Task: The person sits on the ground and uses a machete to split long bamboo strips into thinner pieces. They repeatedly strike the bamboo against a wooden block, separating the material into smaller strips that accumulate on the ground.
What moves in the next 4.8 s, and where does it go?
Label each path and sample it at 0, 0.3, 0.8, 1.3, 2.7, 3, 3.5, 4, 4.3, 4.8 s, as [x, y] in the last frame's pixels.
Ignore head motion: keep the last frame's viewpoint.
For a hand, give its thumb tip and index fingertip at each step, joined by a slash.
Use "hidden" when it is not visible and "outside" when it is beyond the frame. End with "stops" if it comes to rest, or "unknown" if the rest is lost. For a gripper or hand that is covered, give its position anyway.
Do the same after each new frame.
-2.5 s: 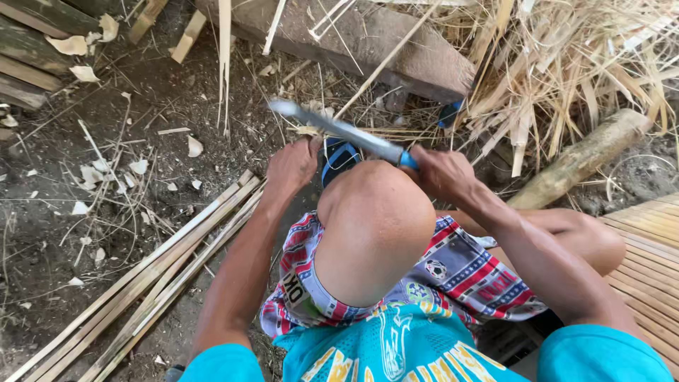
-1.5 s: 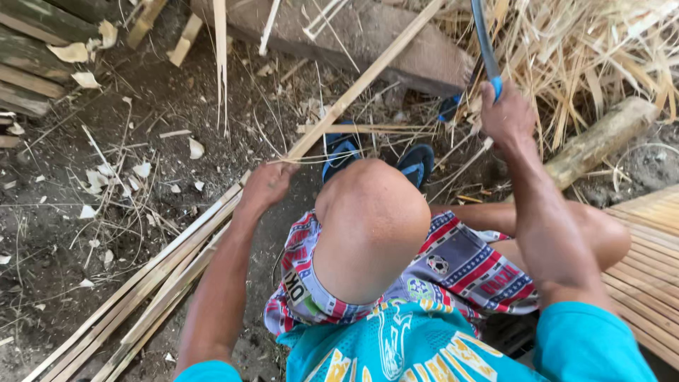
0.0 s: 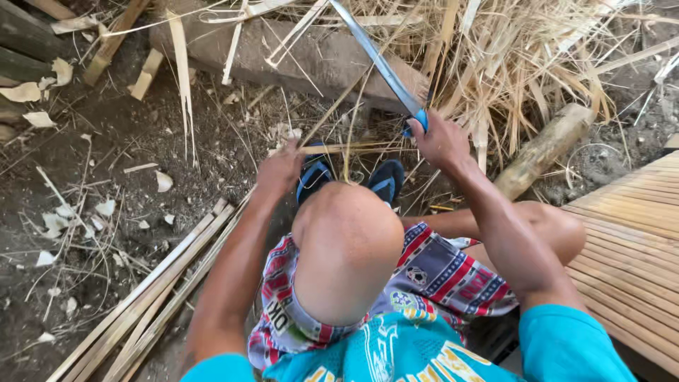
machete with blue handle: [384, 70] [357, 88] [328, 135] [359, 85] [333, 126] [413, 50] [366, 70] [368, 68] [395, 58] [323, 105]
long bamboo strip: [295, 151] [297, 135] [293, 150] [278, 157] [274, 169] [257, 192] [288, 142] [282, 155] [280, 184] [293, 160]
left hand: [304, 151]/[296, 137] [316, 115]/[315, 118] [292, 157]/[289, 161] [292, 147]/[279, 150] [283, 163]/[284, 169] [275, 184]/[259, 179] [321, 98]/[325, 115] [303, 135]/[301, 148] [290, 161]/[288, 173] [316, 131]/[317, 149]
right hand: [412, 115]/[431, 116] [394, 132]/[413, 130] [398, 139]/[410, 136] [393, 131]/[411, 131] [389, 142]/[406, 134] [432, 86]/[449, 94] [394, 119]/[411, 121] [398, 117]/[416, 118] [419, 104]/[438, 107] [375, 144]/[390, 140]

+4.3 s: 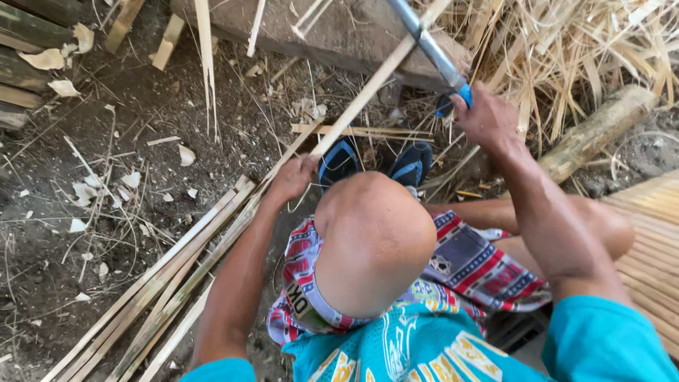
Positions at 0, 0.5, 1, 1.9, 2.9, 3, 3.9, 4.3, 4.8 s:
machete with blue handle: [431, 48] [351, 94] [520, 19] [460, 60] [358, 135] [413, 61] [353, 130] [426, 42] [387, 73]
long bamboo strip: [301, 172] [317, 150] [299, 165] [280, 143] [299, 154] [296, 156] [295, 152] [287, 156] [229, 217]
left hand: [313, 150]/[310, 162] [342, 121]/[341, 139] [314, 152]/[314, 166] [302, 118]/[293, 121] [311, 145]/[307, 139] [309, 149]/[308, 144] [310, 140]/[311, 140] [318, 135]/[311, 124] [288, 158]/[280, 134]
right hand: [453, 99]/[472, 102] [402, 138]/[418, 135] [502, 61]/[506, 68] [466, 123]/[477, 119] [413, 156]/[433, 150] [448, 118]/[466, 121] [410, 145]/[426, 145] [453, 98]/[473, 107] [420, 130]/[441, 123]

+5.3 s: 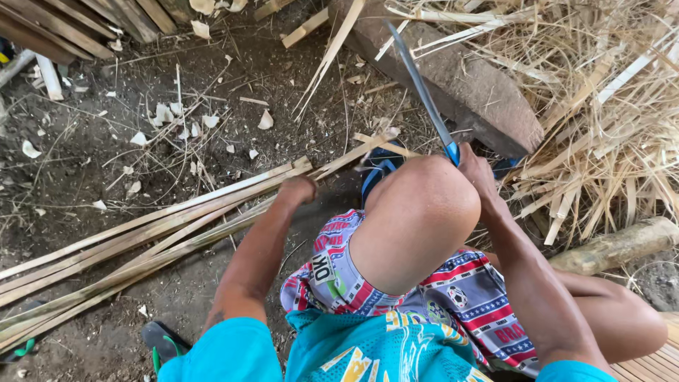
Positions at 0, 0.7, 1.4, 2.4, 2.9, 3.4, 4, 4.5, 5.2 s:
machete with blue handle: [426, 101] [427, 27] [412, 36] [532, 121] [507, 133] [519, 106] [488, 116] [513, 99] [433, 138]
long bamboo strip: [228, 225] [212, 207] [212, 207] [212, 207] hidden hidden hidden hidden hidden
long bamboo strip: [306, 28] [306, 28] outside [502, 42] [521, 94] [507, 101] [510, 97] [483, 95] [451, 121]
left hand: [314, 195]/[314, 189] [310, 64]/[307, 52] [300, 14]/outside [425, 94]/[426, 95] [414, 156]/[417, 161] [406, 152]/[400, 168] [425, 161]/[408, 146] [386, 154]/[376, 142] [409, 150]/[402, 140]
right hand: [438, 159]/[457, 160] [423, 92]/[428, 87] [412, 83]/[420, 91] [502, 159]/[505, 166] [512, 181]/[521, 188] [518, 159]/[528, 171] [496, 165]/[503, 176] [508, 165]/[523, 168] [487, 175]/[501, 177]

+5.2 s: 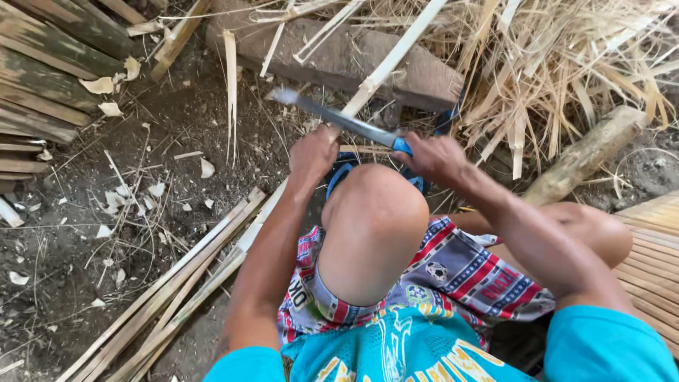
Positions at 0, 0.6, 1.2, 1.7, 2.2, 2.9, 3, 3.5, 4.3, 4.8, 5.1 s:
machete with blue handle: [350, 124] [362, 121] [411, 77] [409, 89] [411, 70] [403, 84] [432, 70] [357, 123] [489, 51] [453, 65] [446, 78]
long bamboo strip: [359, 102] [348, 120] [329, 146] [322, 149] [309, 155] [285, 170] [293, 186] [318, 151] [271, 197] [333, 129] [324, 142]
pale bamboo peeling: hidden hidden hidden hidden hidden hidden [352, 99] [352, 99] [352, 99] [378, 103] [374, 100]
left hand: [332, 146]/[323, 138] [328, 151]/[315, 152] [316, 166]/[309, 168] [323, 169]/[302, 169] [319, 166]/[304, 146] [299, 166]/[291, 154] [296, 177]/[285, 167] [331, 149]/[318, 144] [263, 204]/[258, 198] [334, 152]/[323, 137] [315, 158]/[314, 148]
right hand: [415, 142]/[430, 137] [415, 147]/[428, 142] [438, 106]/[455, 109] [429, 133]/[447, 135] [429, 111]/[444, 108] [432, 121]/[449, 118] [453, 99]/[469, 103] [429, 133]/[438, 127] [491, 110]/[501, 108] [444, 116]/[456, 121] [438, 132]/[442, 143]

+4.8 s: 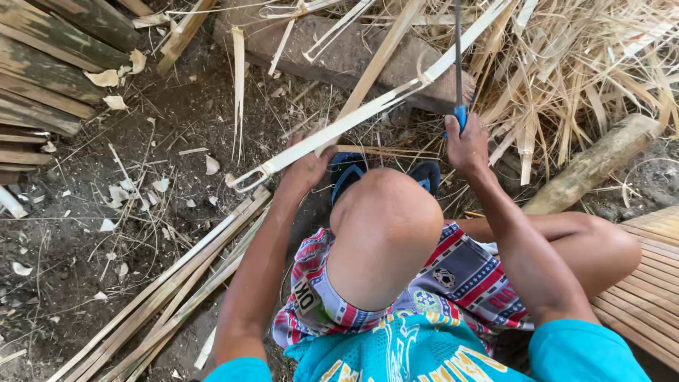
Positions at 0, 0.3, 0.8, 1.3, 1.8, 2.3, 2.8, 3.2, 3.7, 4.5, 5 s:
machete with blue handle: [458, 64] [451, 77] [455, 73] [511, 79] [437, 88] [428, 96] [454, 109] [452, 121] [458, 58] [456, 52] [467, 48]
long bamboo strip: [335, 129] [326, 144] [336, 128] [336, 128] [336, 128] [336, 128] [336, 128] [326, 129] [331, 126] [317, 162] [297, 164]
pale bamboo peeling: [382, 104] [378, 101] [367, 81] [413, 46] [458, 47] [482, 23] outside [543, 42] stops
left hand: [336, 152]/[325, 136] [317, 159]/[316, 147] [278, 123]/[269, 91] [350, 100]/[359, 90] [389, 95]/[391, 98] outside [574, 30]/[607, 16] [336, 92]/[336, 77] [339, 126]/[338, 115] [328, 159]/[324, 149] [310, 163]/[306, 159]
right hand: [449, 115]/[460, 121] [442, 131]/[446, 143] [445, 131]/[445, 142] [476, 138]/[468, 142] [444, 153]/[444, 169] [435, 152]/[430, 171] [452, 152]/[443, 171] [434, 157]/[435, 166] [464, 112]/[478, 111] [464, 85]/[481, 97] [482, 92]/[495, 94]

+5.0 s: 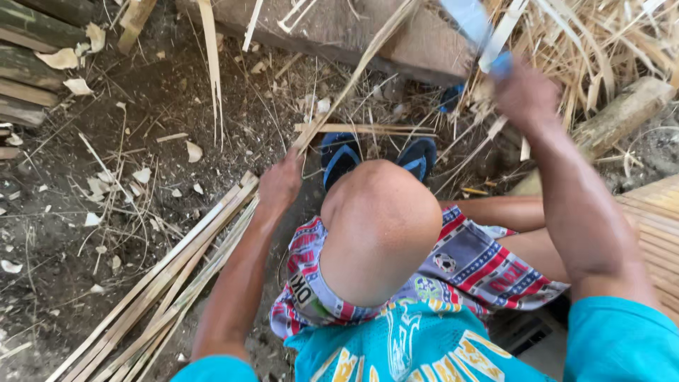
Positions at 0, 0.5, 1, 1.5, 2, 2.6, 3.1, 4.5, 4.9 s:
machete with blue handle: [472, 23] [377, 68] [473, 19] [428, 44] [381, 81] [430, 52] [358, 112] [442, 31] [441, 37]
long bamboo strip: [291, 157] [312, 150] [297, 164] [288, 173] [306, 149] [290, 168] [310, 152] [264, 157] [239, 168]
left hand: [305, 155]/[300, 150] [324, 137]/[322, 140] [308, 154]/[307, 159] [302, 164]/[300, 166] [325, 137]/[316, 128] [297, 154]/[293, 155] [323, 136]/[321, 139] [318, 109]/[337, 114] [307, 105]/[296, 89]
right hand: [488, 73]/[502, 75] [414, 123]/[435, 122] [468, 75]/[486, 80] [475, 80]/[496, 83] [424, 133]/[442, 131] [472, 85]/[493, 90] [419, 141]/[436, 136] [452, 76]/[465, 87] [450, 84]/[457, 101]

